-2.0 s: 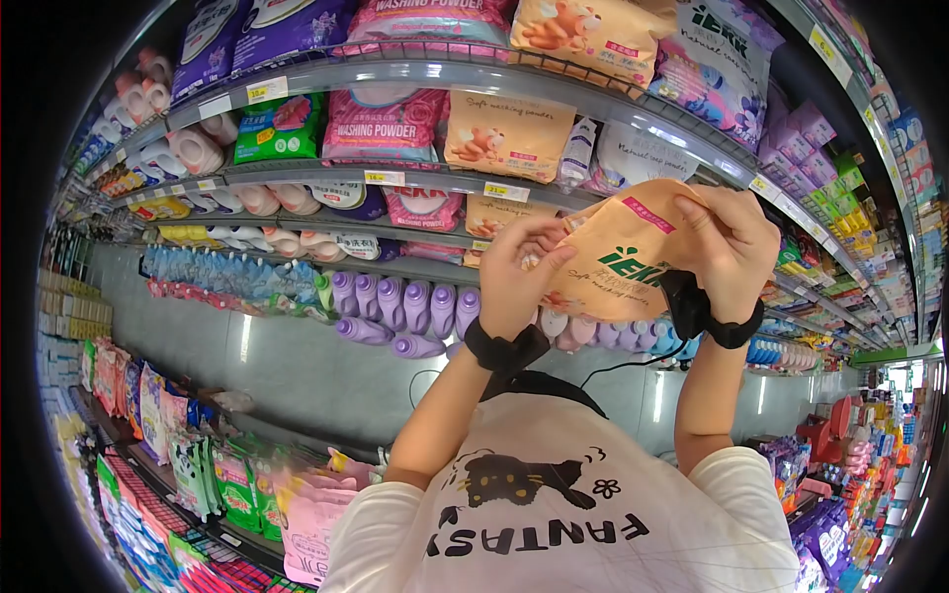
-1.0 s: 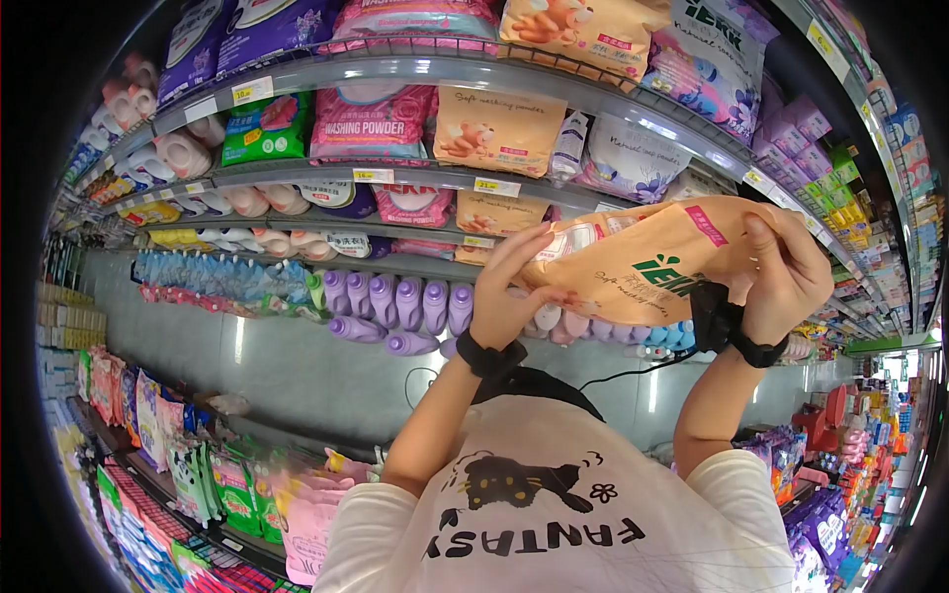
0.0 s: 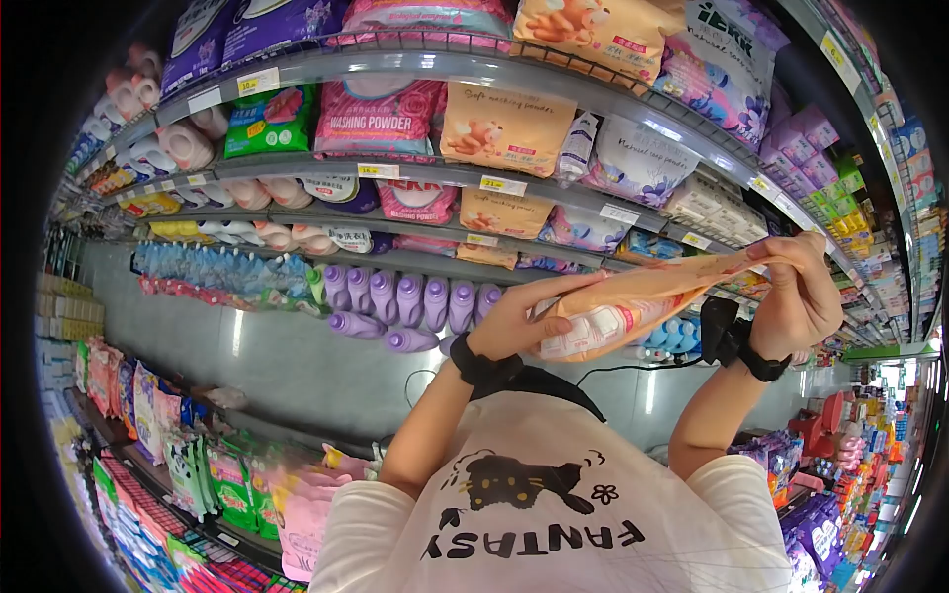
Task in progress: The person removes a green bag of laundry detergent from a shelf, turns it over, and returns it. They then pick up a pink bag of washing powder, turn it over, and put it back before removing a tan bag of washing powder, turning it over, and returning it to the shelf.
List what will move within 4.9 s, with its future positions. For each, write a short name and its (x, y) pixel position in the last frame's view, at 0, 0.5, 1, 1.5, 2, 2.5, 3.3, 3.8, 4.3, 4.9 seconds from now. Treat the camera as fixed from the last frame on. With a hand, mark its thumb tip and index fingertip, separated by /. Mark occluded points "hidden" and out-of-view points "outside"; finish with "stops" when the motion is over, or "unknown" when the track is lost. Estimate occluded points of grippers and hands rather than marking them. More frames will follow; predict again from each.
tan bag of washing powder: (649, 296) (641, 295) (640, 294) (646, 277) (658, 238) (639, 214) (628, 213) (673, 110) outside outside
left hand: (577, 324)/(592, 282) (579, 309)/(583, 275) (574, 293)/(582, 273) (563, 272)/(572, 249) (619, 192)/(615, 192) (613, 111)/(610, 126) (546, 131)/(558, 155) (593, 18)/(608, 37) outside outside
right hand: (769, 253)/(775, 240) (744, 247)/(752, 237) (746, 238)/(755, 228) (731, 229)/(739, 222) (753, 188)/(759, 176) (692, 250)/(685, 217) (709, 201)/(686, 190) (754, 100)/(730, 96) outside outside

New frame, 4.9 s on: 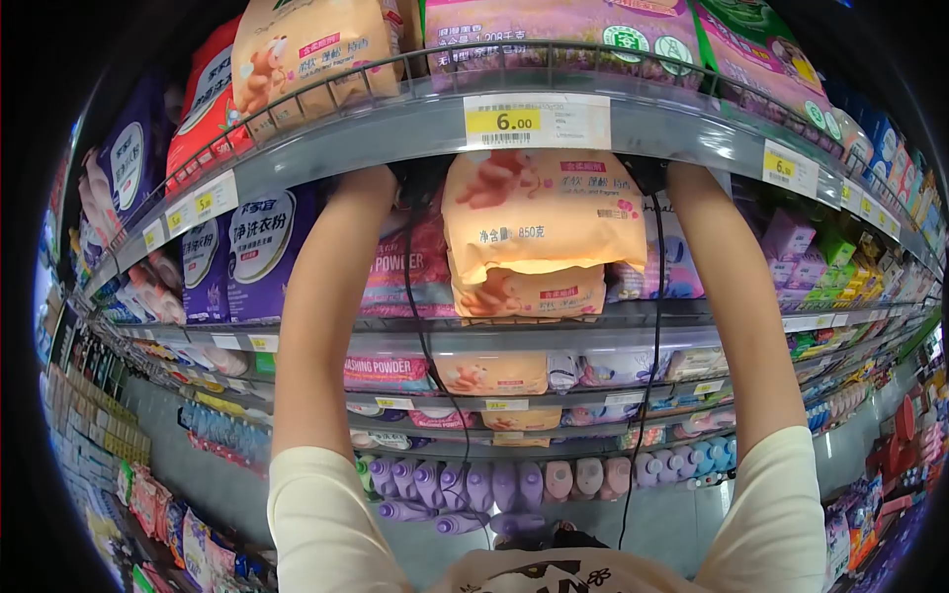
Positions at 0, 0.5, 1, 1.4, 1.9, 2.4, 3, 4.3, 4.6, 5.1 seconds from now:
tan bag of washing powder: (541, 185) (543, 176) (531, 171) (531, 172) (526, 169) (528, 169) (522, 190) stops
left hand: (430, 102)/(437, 105) (436, 101)/(428, 91) (489, 180)/(467, 141) (491, 213)/(450, 152) (475, 218)/(430, 177) (458, 207)/(434, 187) (477, 224)/(438, 171) unknown
right hand: (618, 97)/(622, 83) (585, 211)/(621, 150) (565, 202)/(607, 145) (583, 228)/(621, 164) (593, 239)/(630, 183) (592, 238)/(617, 175) (583, 230)/(594, 164) unknown

